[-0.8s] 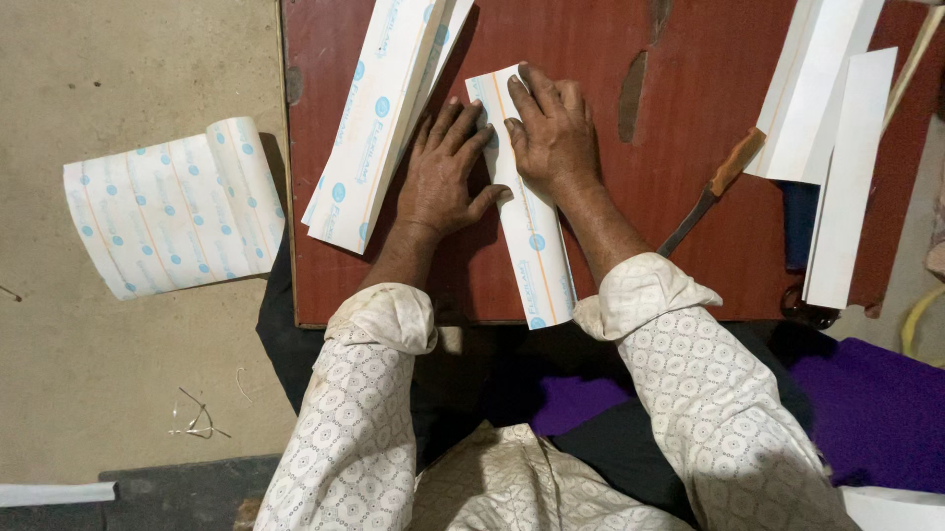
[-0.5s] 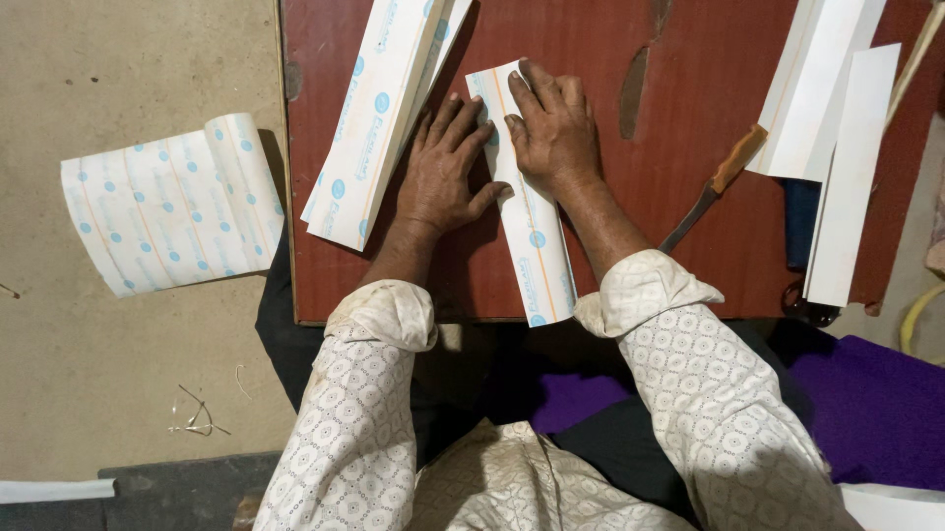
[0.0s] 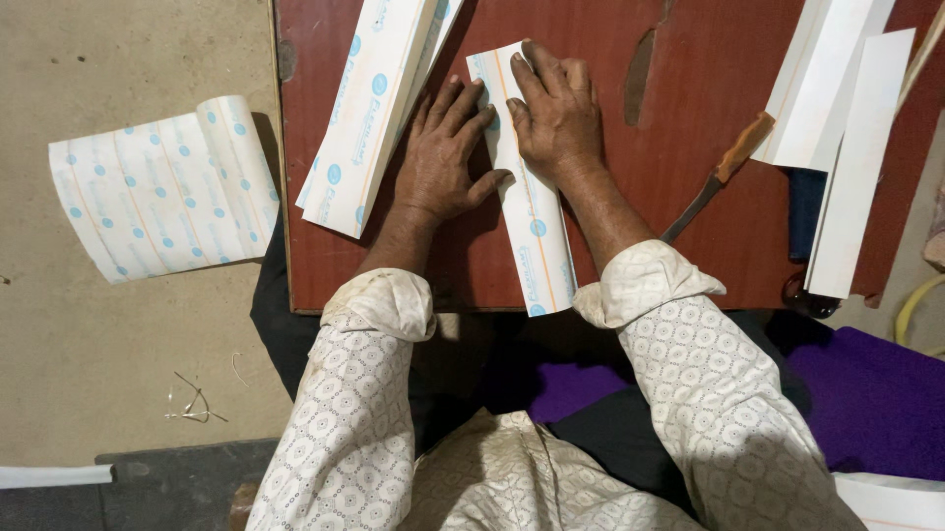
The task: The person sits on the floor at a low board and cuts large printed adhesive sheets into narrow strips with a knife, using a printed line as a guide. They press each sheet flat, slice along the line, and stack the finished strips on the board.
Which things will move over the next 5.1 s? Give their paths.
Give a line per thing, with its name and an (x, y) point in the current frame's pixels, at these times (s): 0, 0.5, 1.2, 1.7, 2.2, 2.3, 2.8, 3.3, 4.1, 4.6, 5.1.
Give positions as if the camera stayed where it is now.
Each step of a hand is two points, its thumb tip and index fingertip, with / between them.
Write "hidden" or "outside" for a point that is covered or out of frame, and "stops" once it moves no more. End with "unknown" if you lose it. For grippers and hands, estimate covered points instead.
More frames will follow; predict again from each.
knife with orange-brown handle: (715, 181) (715, 181) (715, 181) (715, 181) (715, 181) (715, 181) (715, 181) (697, 205) (662, 213) (660, 216) (665, 230)
left hand: (509, 179)/(489, 110) (510, 180)/(489, 111) (505, 178)/(489, 106) (501, 174)/(489, 105) (488, 168)/(485, 106) (490, 164)/(485, 103) (492, 166)/(510, 109) (506, 207)/(514, 105) (503, 209)/(510, 103) (504, 213)/(508, 105) (509, 218)/(508, 110)
right hand: (512, 103)/(518, 61) (512, 104)/(518, 61) (510, 103)/(516, 60) (507, 86)/(519, 76) (542, 202)/(546, 198) (552, 257)/(557, 248) (610, 309)/(610, 297) (629, 282)/(626, 267) (564, 230)/(570, 219) (558, 234)/(565, 224) (559, 246)/(563, 239)

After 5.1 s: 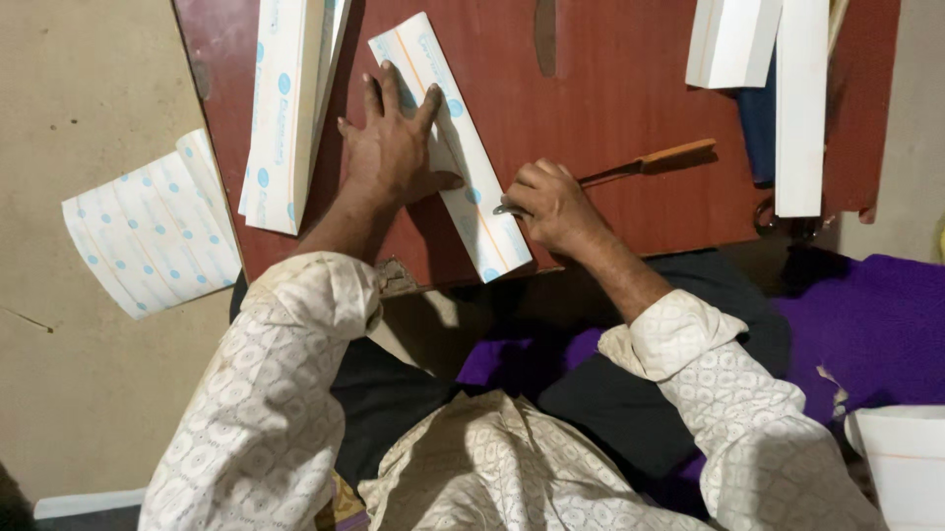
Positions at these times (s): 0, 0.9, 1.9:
knife with orange-brown handle: (608, 176) (551, 10) (616, 222)
right hand: (510, 212)/(510, 204) outside (548, 285)/(541, 285)

